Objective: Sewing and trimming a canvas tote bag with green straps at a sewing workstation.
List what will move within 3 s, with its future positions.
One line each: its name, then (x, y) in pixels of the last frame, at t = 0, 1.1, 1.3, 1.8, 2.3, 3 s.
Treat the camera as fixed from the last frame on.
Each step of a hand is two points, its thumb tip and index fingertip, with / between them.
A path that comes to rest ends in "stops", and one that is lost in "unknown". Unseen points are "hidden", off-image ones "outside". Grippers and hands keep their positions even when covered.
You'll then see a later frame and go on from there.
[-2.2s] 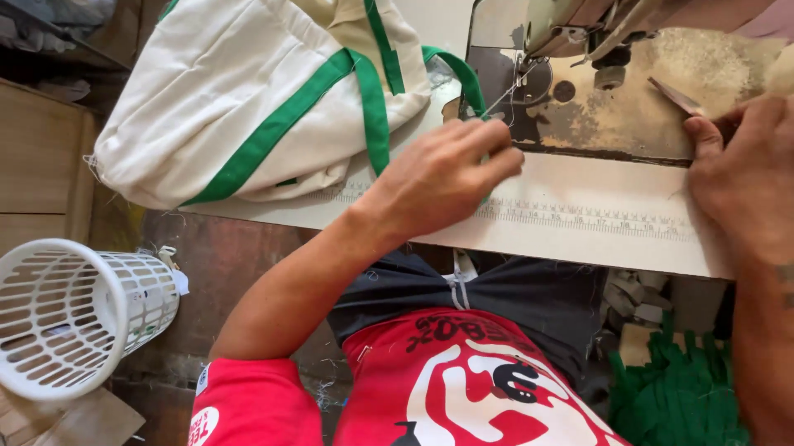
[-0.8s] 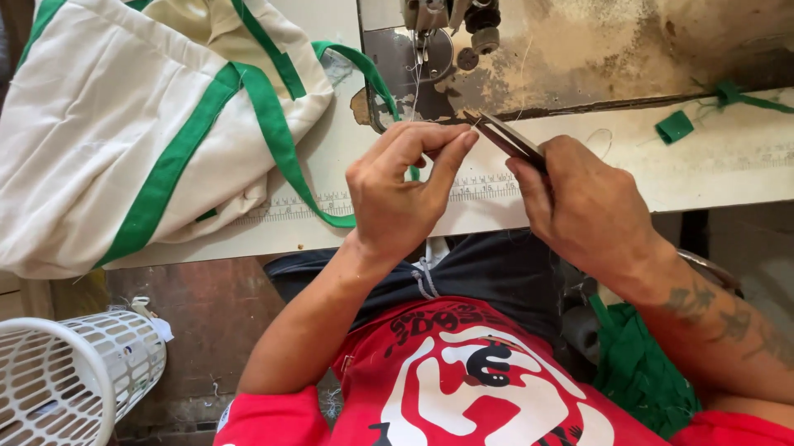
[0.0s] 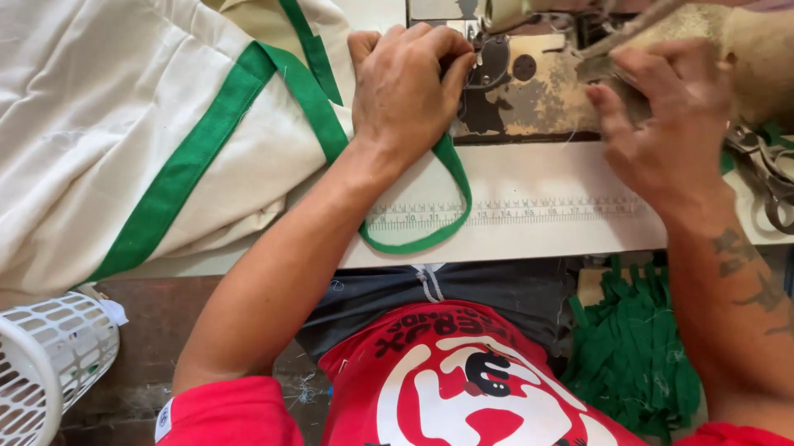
left hand: (473, 53)/(467, 56) (458, 36)/(453, 47) (456, 35)/(453, 46) (457, 34)/(453, 43) (461, 35)/(456, 44) (466, 73)/(473, 53)
right hand: (591, 89)/(620, 54) (610, 85)/(596, 73) (635, 118)/(617, 89) (566, 85)/(555, 58) (521, 74)/(536, 79) (582, 85)/(555, 84)

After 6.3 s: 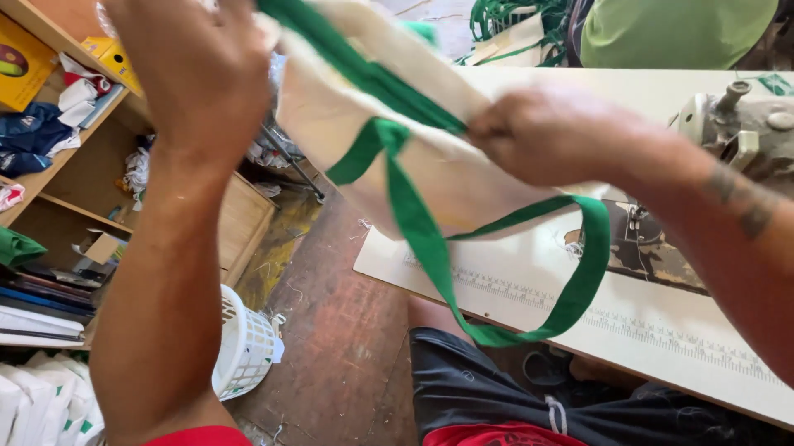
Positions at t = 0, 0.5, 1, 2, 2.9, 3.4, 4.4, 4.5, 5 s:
canvas tote bag with green straps: (416, 142) (399, 188) (390, 246) (378, 318) (365, 326) (399, 334) stops
right hand: (469, 140)/(493, 160) (517, 289)/(543, 176) (621, 326)/(646, 264) (413, 361)/(400, 302) (434, 265)/(445, 225) (425, 271)/(445, 225) outside outside outside

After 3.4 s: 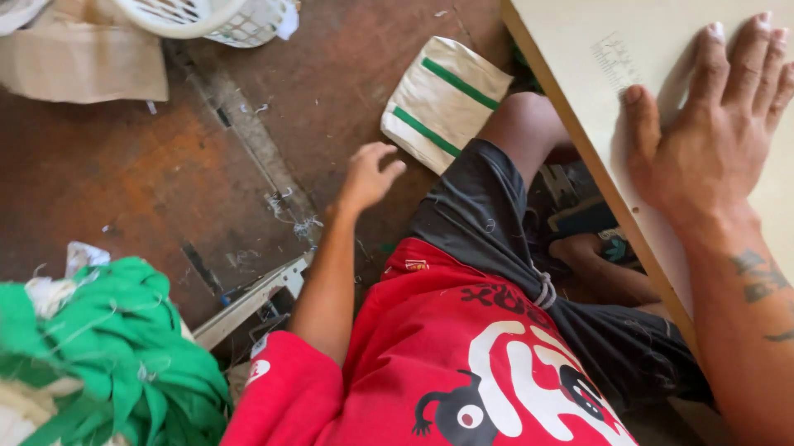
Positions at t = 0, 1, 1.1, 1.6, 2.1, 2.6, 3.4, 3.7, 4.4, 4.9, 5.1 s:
green zipper strip: hidden outside outside outside outside outside outside outside (774, 313) (778, 296) (791, 317)
left hand: (398, 161)/(392, 146) (565, 320)/(594, 294) (574, 317)/(603, 293) (565, 317)/(598, 293) outside outside outside outside outside outside outside
right hand: (633, 84)/(721, 21) outside outside outside outside outside outside outside outside outside outside

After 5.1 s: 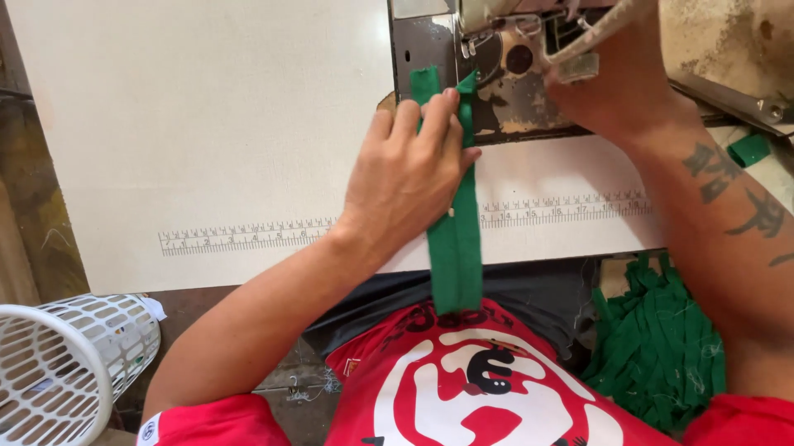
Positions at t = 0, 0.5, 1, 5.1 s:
green zipper strip: (454, 198) (464, 200) (460, 193) (436, 247)
left hand: (478, 149)/(448, 102) (488, 146)/(443, 109) (468, 144)/(449, 77) (458, 259)/(418, 179)
right hand: (526, 44)/(532, 23) (503, 98)/(495, 70) (461, 133)/(460, 78) unknown

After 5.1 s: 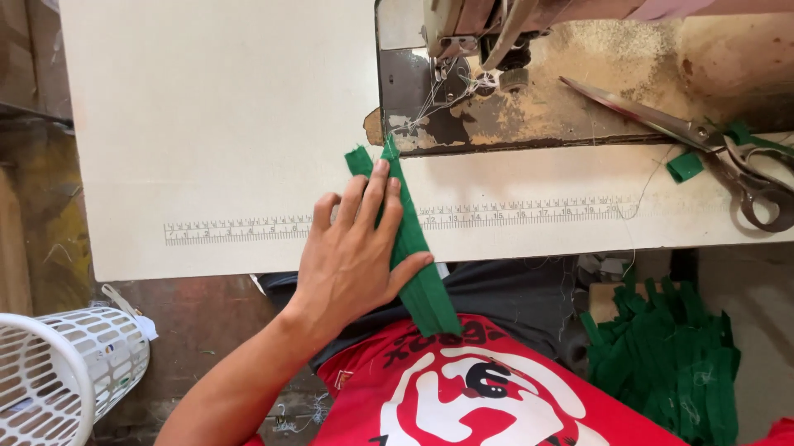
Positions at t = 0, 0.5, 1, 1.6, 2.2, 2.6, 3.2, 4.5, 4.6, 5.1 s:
large metal scissors: (701, 139) (701, 139) (605, 257) (465, 238) (639, 119) (611, 133) stops
green zipper strip: (409, 242) (418, 244) (434, 232) (428, 230) (241, 160) (323, 113) (373, 89) (382, 117) stops
left hand: (430, 254)/(394, 180) (423, 236)/(393, 189) (447, 235)/(396, 195) (451, 240)/(400, 195) (259, 157)/(280, 108) (366, 179)/(375, 166) (390, 160)/(399, 147) (384, 183)/(398, 167) (389, 185)/(397, 168) (404, 171)/(391, 173)

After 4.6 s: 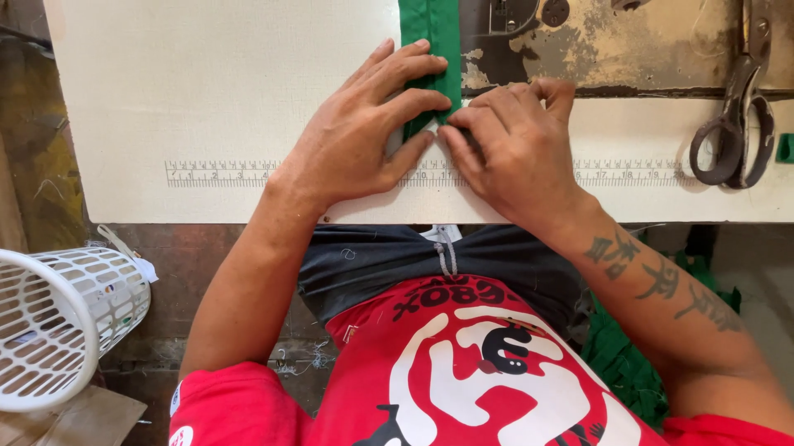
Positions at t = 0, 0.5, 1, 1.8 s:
green zipper strip: (433, 35) (436, 37) (438, 34) (441, 51)
left hand: (432, 127)/(445, 107) (452, 111)/(436, 113) (451, 110)/(445, 103) (454, 102)/(449, 25)
right hand: (442, 118)/(459, 124) (476, 130)/(481, 116) (457, 163)/(459, 122) (447, 161)/(462, 120)

